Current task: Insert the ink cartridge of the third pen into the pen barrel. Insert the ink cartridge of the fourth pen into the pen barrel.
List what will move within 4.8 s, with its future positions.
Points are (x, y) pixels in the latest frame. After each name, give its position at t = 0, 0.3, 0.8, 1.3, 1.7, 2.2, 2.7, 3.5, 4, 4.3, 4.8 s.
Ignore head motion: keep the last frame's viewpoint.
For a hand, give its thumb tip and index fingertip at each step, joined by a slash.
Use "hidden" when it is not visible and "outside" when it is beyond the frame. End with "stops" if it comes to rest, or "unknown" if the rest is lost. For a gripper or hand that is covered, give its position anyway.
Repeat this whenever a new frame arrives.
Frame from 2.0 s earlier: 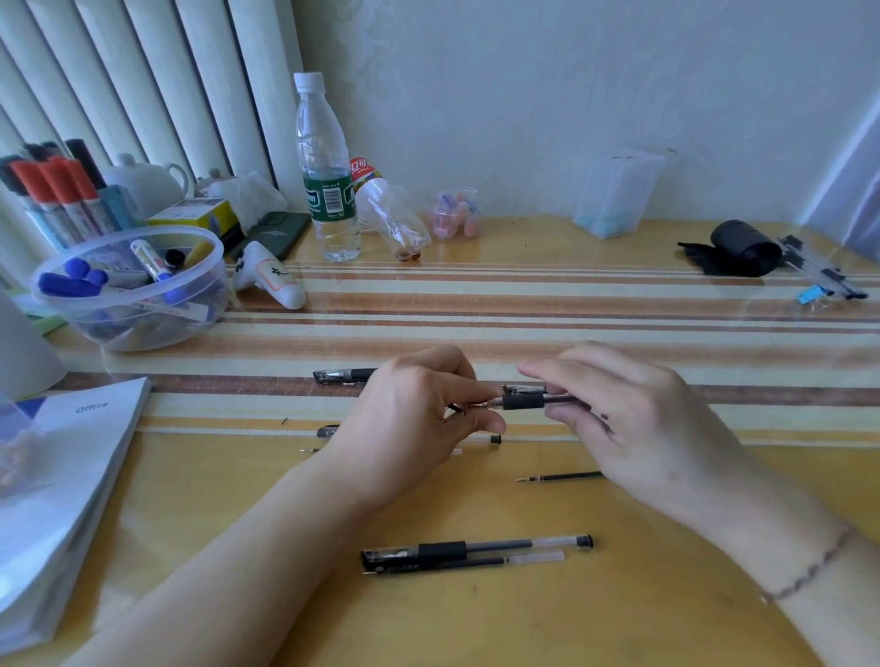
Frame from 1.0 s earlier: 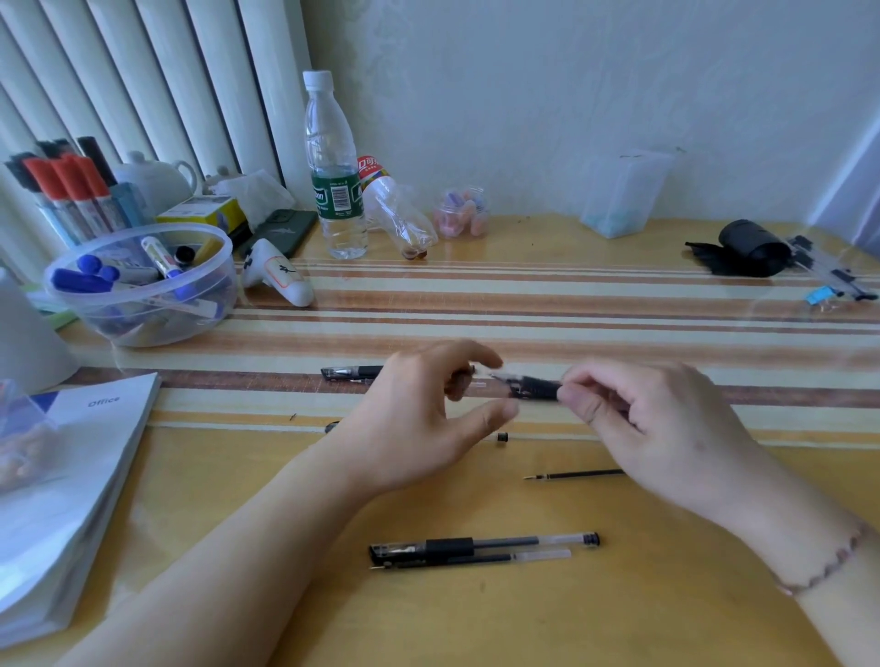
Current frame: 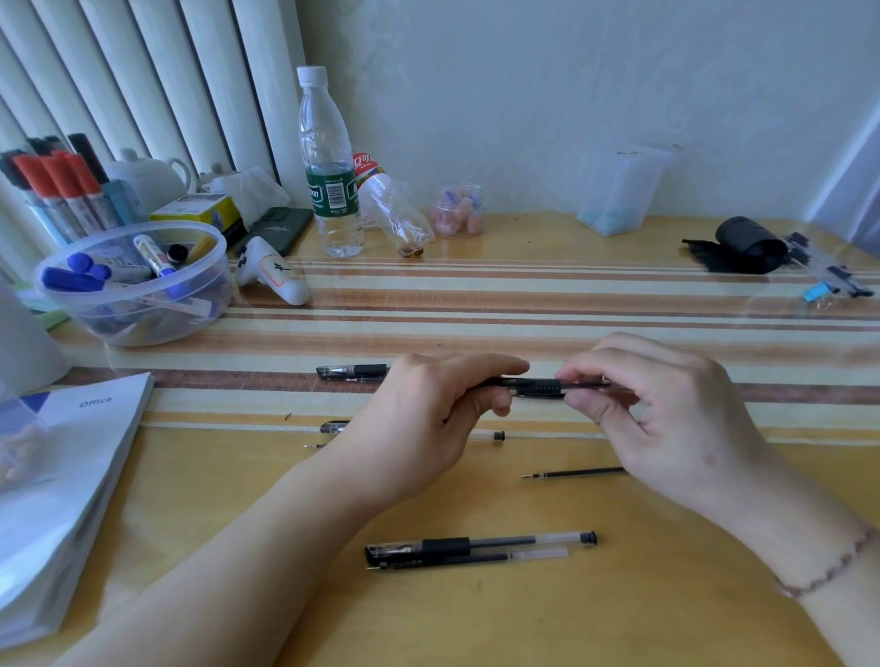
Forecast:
black gel pen: (575, 385) (588, 395) (567, 453) stops
black gel pen: (371, 371) (371, 371) (388, 369) (393, 337) (419, 341) (437, 341) (438, 340) (533, 297) (536, 301) (497, 343) (446, 379)
ink cartridge: hidden hidden hidden hidden hidden hidden hidden (440, 312) (493, 314) (461, 350) (400, 387)
ink cartridge: hidden hidden (404, 378) (404, 378) (404, 378) (404, 378) (404, 378) (404, 378) (412, 381) (407, 379) (378, 339)
clear pen cap with black clip: (500, 382) (515, 397) (551, 461) stops
clear pen cap with black clip: (335, 371) (335, 371) hidden hidden hidden hidden hidden (321, 329) hidden hidden hidden
left hand: (497, 381)/(519, 352) (485, 363)/(492, 335) (373, 355)/(384, 361) (403, 344)/(415, 347) (413, 339)/(408, 348) (405, 323)/(389, 364) (411, 322)/(388, 377) (370, 313)/(371, 336) (391, 372)/(386, 370) (377, 365)/(376, 363) (345, 336)/(348, 338)
right hand: (567, 386)/(561, 377) (582, 401)/(578, 400) (600, 389)/(586, 377) (425, 343)/(431, 355) (468, 334)/(460, 355) (458, 333)/(461, 348) (448, 343)/(460, 328) (527, 281)/(508, 292) (531, 315)/(527, 316) (493, 348)/(492, 352) (440, 387)/(441, 377)

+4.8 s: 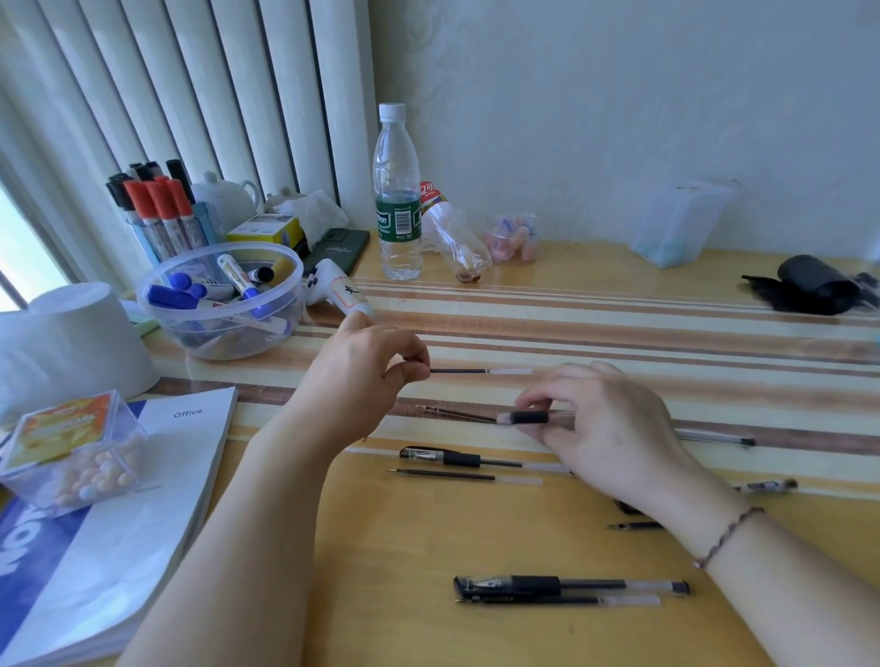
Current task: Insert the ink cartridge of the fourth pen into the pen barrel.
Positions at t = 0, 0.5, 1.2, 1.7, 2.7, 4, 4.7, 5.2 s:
black gel pen: (542, 417) (602, 357) (586, 354) (588, 354) (543, 389) (551, 382) (550, 395) (549, 391)
ink cartridge: (478, 417) (497, 422) stops
ink cartridge: (465, 370) (485, 343) (485, 348) (487, 351) hidden hidden hidden hidden
left hand: (422, 363)/(426, 365) (433, 342)/(443, 344) (431, 346)/(440, 349) (430, 350)/(440, 353) (503, 381)/(502, 367) (501, 377)/(499, 359) (504, 392)/(500, 380) (498, 374)/(498, 370)
right hand: (517, 419)/(515, 408) (581, 345)/(574, 363) (592, 346)/(579, 348) (596, 343)/(580, 344) (544, 401)/(531, 373) (538, 393)/(547, 363) (533, 402)/(551, 399) (554, 376)/(552, 410)

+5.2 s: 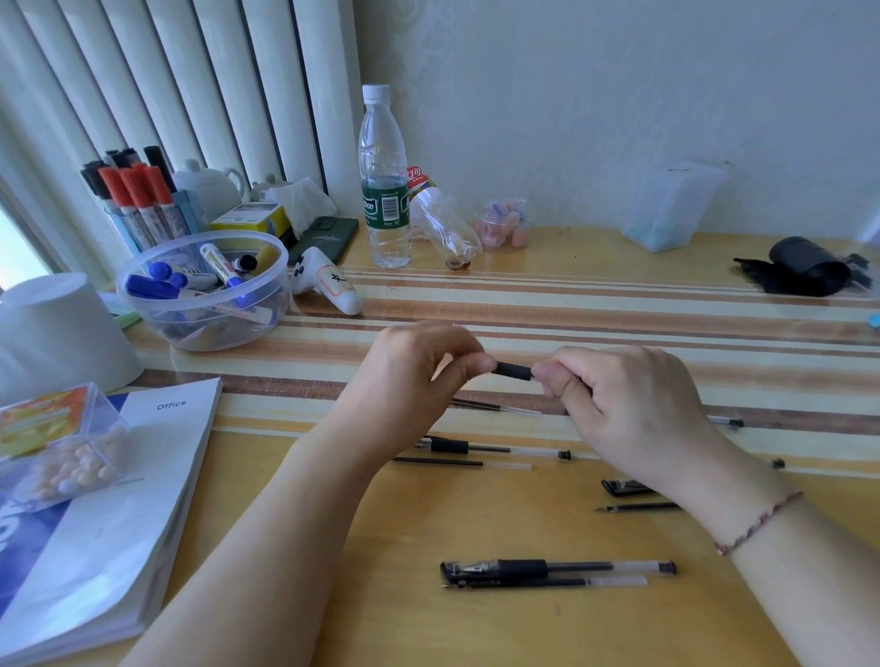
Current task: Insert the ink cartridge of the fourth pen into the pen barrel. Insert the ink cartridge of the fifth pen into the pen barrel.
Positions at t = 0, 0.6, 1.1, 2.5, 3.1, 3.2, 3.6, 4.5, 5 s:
black gel pen: (536, 375) (551, 360) (541, 372) (466, 390) (501, 401) stops
black gel pen: (723, 421) (723, 421) (723, 421) (628, 413) (615, 393) (588, 391) (552, 389) (546, 375) (555, 376)
clear pen cap with black clip: hidden (454, 358) (469, 372) (411, 381) (404, 386) (402, 387) (396, 391) hidden hidden
clear pen cap with black clip: hidden hidden hidden (588, 409) (563, 382) (535, 386) (523, 382) (495, 374) (490, 362)
left hand: (485, 359)/(485, 356) (453, 385)/(461, 293) (478, 382)/(494, 290) (430, 369)/(441, 356) (495, 361)/(494, 328) (538, 391)/(534, 347) (523, 378)/(517, 396) (526, 373)/(531, 391) (508, 364)/(504, 374)
right hand: (541, 360)/(540, 395) (543, 364)/(546, 358) (535, 376)/(541, 371) (615, 410)/(620, 403) (596, 381)/(605, 391) (571, 376)/(575, 389) (538, 380)/(578, 429) (571, 376)/(522, 361) (550, 363)/(555, 399)

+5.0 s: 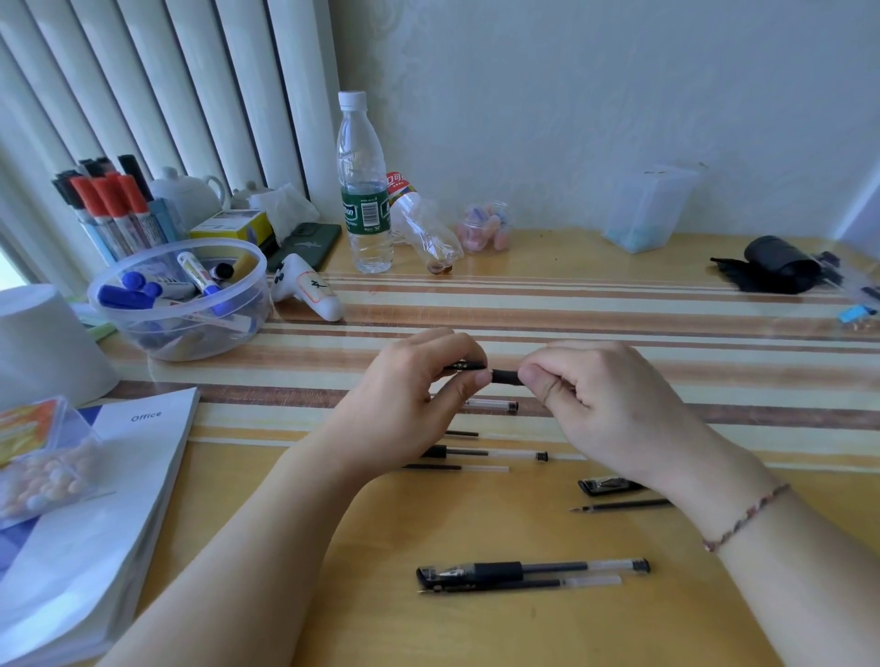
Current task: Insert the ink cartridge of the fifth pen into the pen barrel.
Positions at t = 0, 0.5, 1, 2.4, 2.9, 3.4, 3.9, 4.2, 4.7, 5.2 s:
black gel pen: (523, 378) (513, 372) (524, 371) (618, 370) (585, 380) (571, 390) (631, 307) (616, 327) (616, 329) (567, 374)
ink cartridge: hidden hidden hidden (580, 404) (548, 382) (536, 392) (498, 330) (498, 327) (507, 336) (506, 383)
clear pen cap with black clip: (465, 366) (444, 357) (433, 350) (437, 363) (454, 361) (461, 376) (404, 340) (402, 338) (410, 342) (449, 379)
left hand: (482, 367)/(479, 378) (461, 350)/(454, 385) (455, 353)/(450, 381) (456, 361)/(448, 377) (491, 383)/(483, 382) (502, 392)/(491, 394) (441, 345)/(442, 354) (440, 343)/(441, 352) (449, 351)/(447, 359) (486, 387)/(477, 388)
right hand: (523, 366)/(530, 401) (509, 365)/(506, 359) (514, 372)/(511, 368) (589, 402)/(599, 388) (557, 391)/(565, 390) (567, 390)/(543, 393) (613, 304)/(602, 317) (589, 319)/(570, 320) (588, 325)/(563, 318) (543, 389)/(521, 361)

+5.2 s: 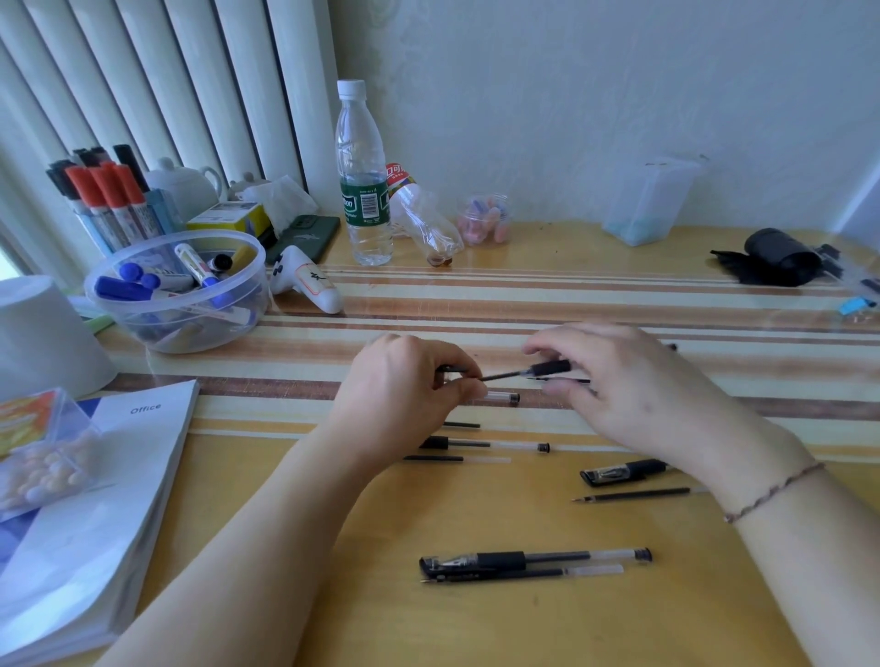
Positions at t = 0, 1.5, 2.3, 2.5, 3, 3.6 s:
black gel pen: (495, 399) (495, 399) (495, 399) (495, 399) (495, 399) (443, 394)
black gel pen: (571, 364) (529, 365) (530, 368) (574, 356) (595, 392) (610, 399)
ink cartridge: (461, 425) (461, 425) (461, 425) (461, 425) (461, 425) (465, 402)
clear pen cap with black clip: (451, 370) (454, 360) (483, 368) (517, 361) (548, 386) (563, 395)
left hand: (489, 378)/(479, 379) (502, 378)/(465, 386) (491, 384)/(492, 336) (499, 392)/(488, 319) (444, 416)/(445, 386) (436, 398)/(438, 387)
right hand: (545, 380)/(523, 352) (521, 361)/(530, 369) (514, 367)/(517, 368) (558, 355)/(568, 358) (581, 399)/(583, 385) (600, 404)/(599, 394)

